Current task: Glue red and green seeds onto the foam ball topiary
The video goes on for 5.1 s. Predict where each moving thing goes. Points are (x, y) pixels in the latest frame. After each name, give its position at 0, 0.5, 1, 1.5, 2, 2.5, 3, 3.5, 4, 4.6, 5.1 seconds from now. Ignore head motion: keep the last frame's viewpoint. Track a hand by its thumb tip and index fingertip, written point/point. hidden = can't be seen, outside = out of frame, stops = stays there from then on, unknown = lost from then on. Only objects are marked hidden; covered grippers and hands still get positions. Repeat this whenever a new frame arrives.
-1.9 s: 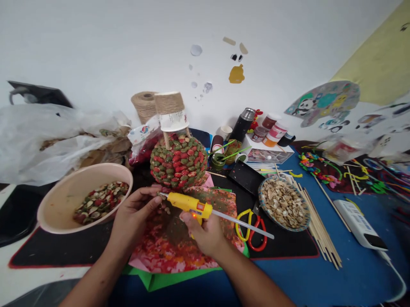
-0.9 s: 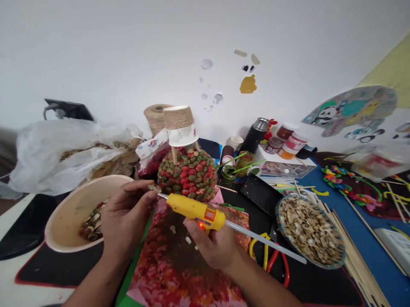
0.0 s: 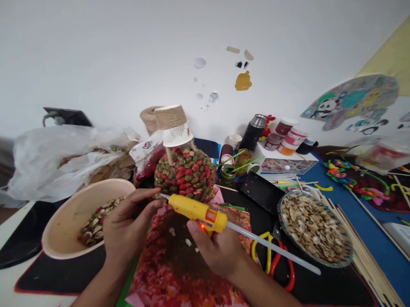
right hand: (185, 219)/(183, 234) (184, 221)/(182, 232) (185, 221)/(184, 230) (187, 220)/(184, 228) (187, 218)/(185, 229) (187, 218)/(184, 228) (186, 219)/(183, 228) (185, 220)/(180, 226) (184, 221)/(180, 225) (184, 222)/(190, 237) (185, 222)/(190, 237)

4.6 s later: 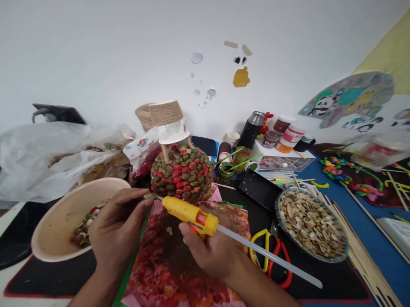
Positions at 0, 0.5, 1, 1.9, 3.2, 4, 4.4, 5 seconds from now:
yellow hot glue gun: (190, 214) (191, 216) (190, 215) (216, 207) (215, 206) (207, 209) stops
green seed: (153, 195) (152, 195) (155, 196) (127, 185) hidden hidden hidden hidden
right hand: (181, 221)/(187, 236) (182, 221)/(188, 236) (182, 221)/(186, 235) (202, 214)/(195, 221) (204, 213)/(198, 220) (198, 217)/(195, 226) (200, 218)/(198, 228) (201, 220)/(199, 231)

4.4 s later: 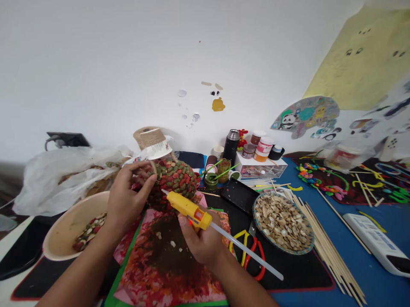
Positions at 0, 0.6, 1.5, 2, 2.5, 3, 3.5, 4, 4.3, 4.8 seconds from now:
yellow hot glue gun: (189, 209) (188, 209) (186, 210) (185, 212) (183, 214) (180, 215) (178, 217) (178, 217) (187, 215) (185, 215)
left hand: (153, 173)/(148, 163) (160, 174)/(150, 160) (159, 173)/(152, 171) (160, 172)/(154, 170) (158, 173)/(158, 175) (159, 172)/(159, 170) (160, 174)/(160, 174) (153, 175)/(156, 175) (142, 182)/(148, 180) (150, 187)/(158, 182)
right hand: (179, 215)/(179, 225) (179, 216)/(179, 227) (179, 216)/(179, 227) (177, 218)/(178, 228) (176, 219)/(178, 229) (173, 221)/(176, 230) (169, 224)/(176, 232) (172, 224)/(176, 233) (177, 221)/(175, 228) (174, 220)/(172, 225)

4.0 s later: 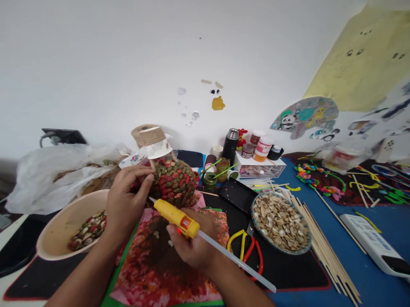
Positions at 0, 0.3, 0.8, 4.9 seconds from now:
yellow hot glue gun: (176, 217) (185, 215) (182, 215) (205, 183)
left hand: (151, 174)/(154, 174) (139, 181)/(146, 179) (147, 186)/(155, 181) unknown
right hand: (169, 224)/(173, 233) (175, 221)/(173, 228) (172, 220)/(170, 225) (194, 187)/(185, 194)

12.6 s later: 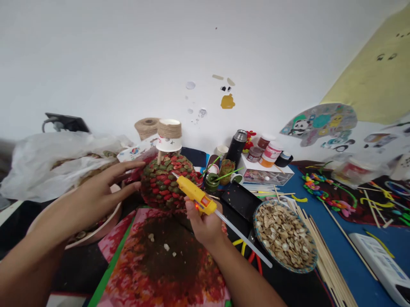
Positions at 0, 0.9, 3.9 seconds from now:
yellow hot glue gun: (197, 195) (199, 196) (182, 208)
left hand: (142, 180)/(143, 162) (165, 197)/(167, 175) (118, 201)/(110, 200)
right hand: (185, 202)/(181, 203) (186, 202)/(182, 202) (174, 217)/(174, 216)

